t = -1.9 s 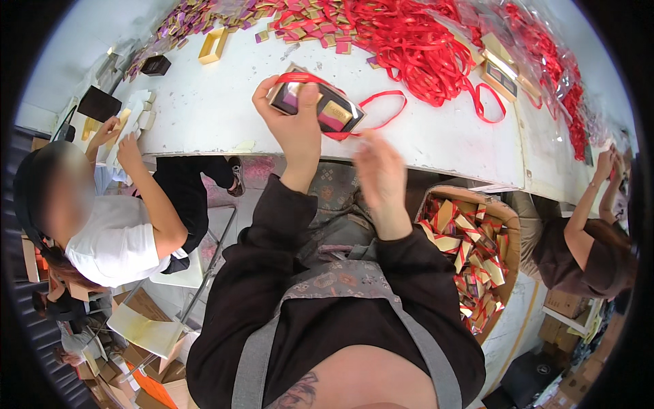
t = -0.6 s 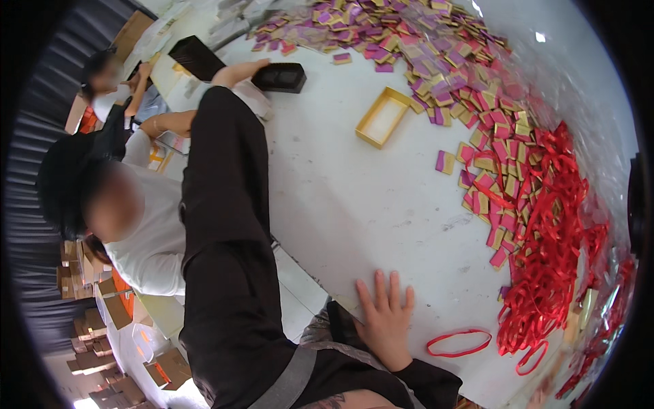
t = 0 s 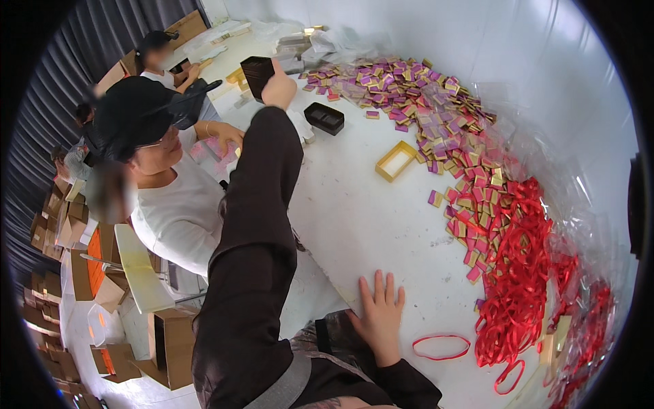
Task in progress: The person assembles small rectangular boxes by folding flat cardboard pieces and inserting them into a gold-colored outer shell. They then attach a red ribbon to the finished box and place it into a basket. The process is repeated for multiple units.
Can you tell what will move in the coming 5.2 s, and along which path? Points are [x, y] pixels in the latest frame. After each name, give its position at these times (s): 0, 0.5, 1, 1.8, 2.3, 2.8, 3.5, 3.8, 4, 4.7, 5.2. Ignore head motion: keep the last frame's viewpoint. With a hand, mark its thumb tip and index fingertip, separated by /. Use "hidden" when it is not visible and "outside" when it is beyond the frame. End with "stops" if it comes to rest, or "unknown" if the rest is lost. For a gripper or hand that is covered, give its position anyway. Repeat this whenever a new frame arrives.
red ribbon loop: [441, 347] [441, 347] [441, 347] [441, 347] [441, 347] [441, 347] [441, 347] [441, 347] [456, 359] [467, 291] [467, 291]
stack of flat white box blanks: hidden hidden hidden hidden hidden [421, 253] [449, 325] stops
gold and white folding box: hidden hidden hidden hidden hidden [371, 245] [412, 324] [398, 350] [402, 351] [408, 363] [408, 357]
left hand: [289, 79]/[273, 63] [307, 141]/[296, 128] [299, 130]/[295, 120] [298, 133]/[295, 115] [291, 108]/[290, 106] [397, 296]/[414, 273] [413, 304]/[429, 274] [413, 325]/[421, 316] [404, 325]/[408, 319] [393, 356]/[412, 327] [394, 347]/[417, 327]
right hand: [353, 314]/[366, 280] [352, 312]/[364, 282] [352, 314]/[363, 283] [351, 316]/[362, 287] [351, 314]/[360, 288] [429, 265]/[410, 254] [450, 313]/[473, 305] [443, 322]/[458, 315] [447, 374]/[457, 369] [417, 365]/[437, 350] [415, 353]/[436, 342]

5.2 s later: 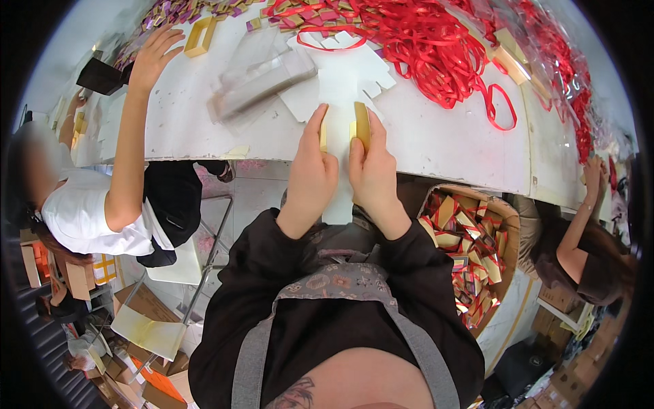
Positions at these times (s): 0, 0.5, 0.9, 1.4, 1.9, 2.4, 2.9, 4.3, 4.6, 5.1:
gold and white folding box: [340, 143] [354, 148] [354, 144] [359, 154] [364, 153] [372, 133] [356, 155] [358, 156] [357, 163] [207, 18]
left hand: [323, 153]/[319, 109] [346, 123]/[350, 97] [344, 117]/[343, 96] [350, 128]/[352, 110] [350, 106]/[359, 84] [346, 152]/[342, 116] [348, 132]/[353, 112] [346, 122]/[347, 111] [356, 131]/[363, 107] [290, 67]/[261, 43]
right hand: [358, 142]/[366, 114] [372, 110]/[366, 104] [369, 108]/[372, 104] [364, 119]/[367, 105] [369, 114]/[368, 104] [379, 136]/[403, 99] [363, 120]/[362, 114] [371, 128]/[369, 122] [367, 133]/[368, 123] [364, 65]/[383, 58]

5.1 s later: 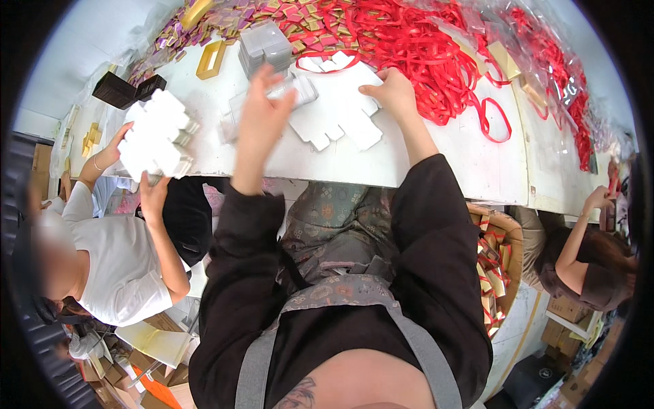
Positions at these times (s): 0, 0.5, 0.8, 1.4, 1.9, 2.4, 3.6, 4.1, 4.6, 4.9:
red ribbon loop: [327, 62] [327, 62] [327, 62] [327, 62] [353, 126] hidden hidden hidden hidden hidden
stack of flat white box blanks: [337, 102] [360, 99] [392, 72] [386, 100] stops
gold and white folding box: hidden hidden hidden [374, 133] [356, 158] [346, 136] [357, 161] [361, 181] [358, 212] [358, 221]
left hand: [292, 92]/[267, 70] [356, 126]/[331, 91] [374, 101]/[366, 71] [337, 124]/[341, 109] [320, 149]/[331, 120] [304, 126]/[308, 111] [351, 165]/[347, 132] [350, 187]/[343, 139] [339, 211]/[349, 171] [342, 211]/[344, 168]
right hand: [362, 87]/[381, 80] [395, 82]/[398, 91] [433, 74]/[445, 73] [427, 139]/[416, 142] [378, 142]/[371, 139] [402, 116]/[388, 114] [377, 165]/[383, 132] [374, 190]/[383, 150] [378, 191]/[373, 160] [379, 202]/[364, 178]

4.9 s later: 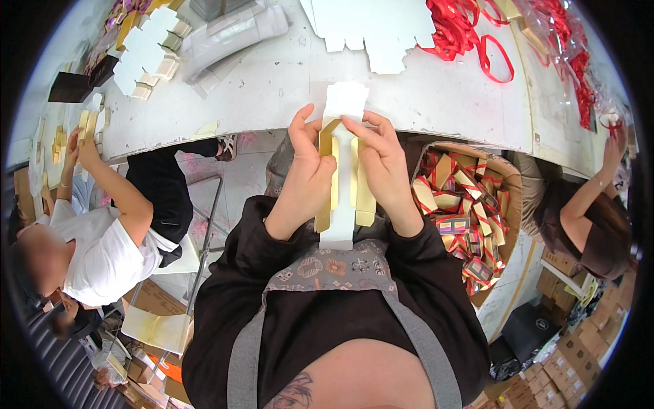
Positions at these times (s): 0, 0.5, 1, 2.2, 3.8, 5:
gold and white folding box: [344, 172] [333, 206] [331, 211] [323, 223] [339, 100] [338, 122]
left hand: [324, 162]/[321, 111] [320, 185]/[324, 156] [318, 193]/[326, 166] [323, 193]/[328, 180] [320, 110]/[317, 60] [327, 110]/[333, 73]
right hand: [368, 147]/[347, 120] [352, 186]/[343, 168] [347, 180]/[347, 176] [337, 191]/[338, 184] [353, 82]/[355, 62] [345, 90]/[350, 86]

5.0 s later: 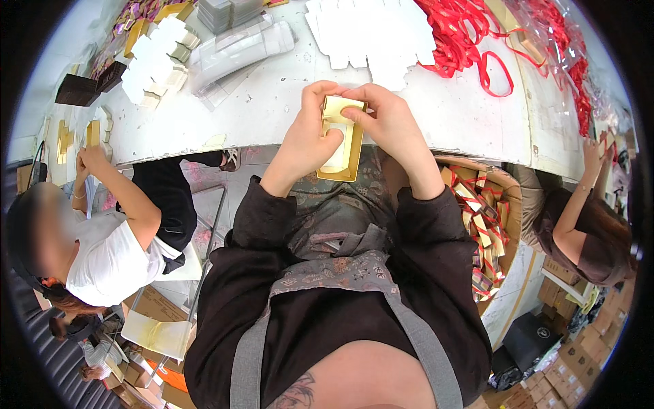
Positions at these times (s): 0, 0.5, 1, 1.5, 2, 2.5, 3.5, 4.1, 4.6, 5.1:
gold and white folding box: [341, 140] [334, 137] [329, 121] [279, 139] [138, 25] stops
gold and white folding box: hidden hidden hidden hidden [385, 34] [342, 87] [341, 113] [344, 107] [344, 144] [344, 146]
left hand: [332, 127]/[337, 91] [323, 97]/[325, 93] [313, 89]/[319, 78] [270, 86]/[278, 80] [283, 77]/[271, 52] [307, 101]/[295, 67] [325, 124]/[298, 79] [332, 116]/[320, 68] [331, 122]/[338, 94] [333, 119]/[344, 93]
right hand: [349, 108]/[354, 103] [346, 97]/[348, 90] [334, 83]/[344, 64] [320, 133]/[326, 100] [415, 39]/[439, 36] [381, 108]/[392, 74] [362, 115]/[372, 91] [363, 118]/[368, 72] [359, 100]/[358, 94] [364, 104]/[365, 99]

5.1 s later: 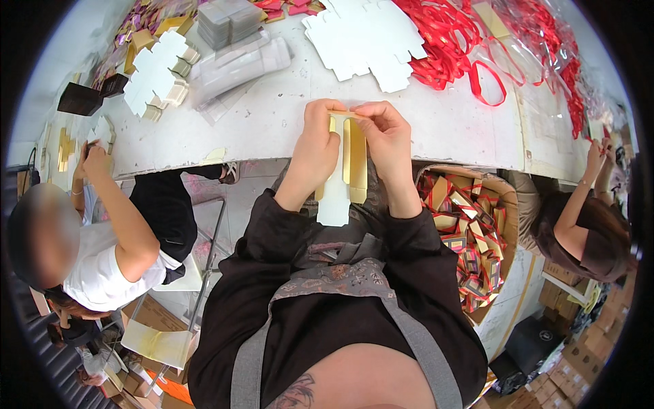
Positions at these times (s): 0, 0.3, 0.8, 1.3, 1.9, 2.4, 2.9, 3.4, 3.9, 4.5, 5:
gold and white folding box: [340, 158] [341, 160] [342, 165] [343, 160] [352, 104] [338, 137] [339, 141] [344, 150] [341, 152] [125, 20] [125, 20]
flat white box blank: hidden hidden hidden hidden hidden hidden hidden hidden hidden [343, 56] [319, 107]
left hand: [329, 133]/[339, 107] [336, 134]/[343, 106] [333, 126]/[336, 120] [326, 114]/[327, 105] [328, 135]/[316, 112] [321, 129]/[326, 96] [324, 130]/[325, 97] [335, 131]/[337, 105] [334, 112]/[332, 103] [277, 79]/[254, 52] [288, 121]/[283, 92]
right hand: [359, 117]/[360, 113] [355, 124]/[353, 122] [351, 127]/[355, 119] [350, 122]/[347, 112] [352, 117]/[386, 81] [351, 110]/[344, 97] [352, 110]/[355, 105] [351, 119]/[356, 107] [349, 113]/[348, 105] [372, 88]/[388, 61] [388, 111]/[393, 81]

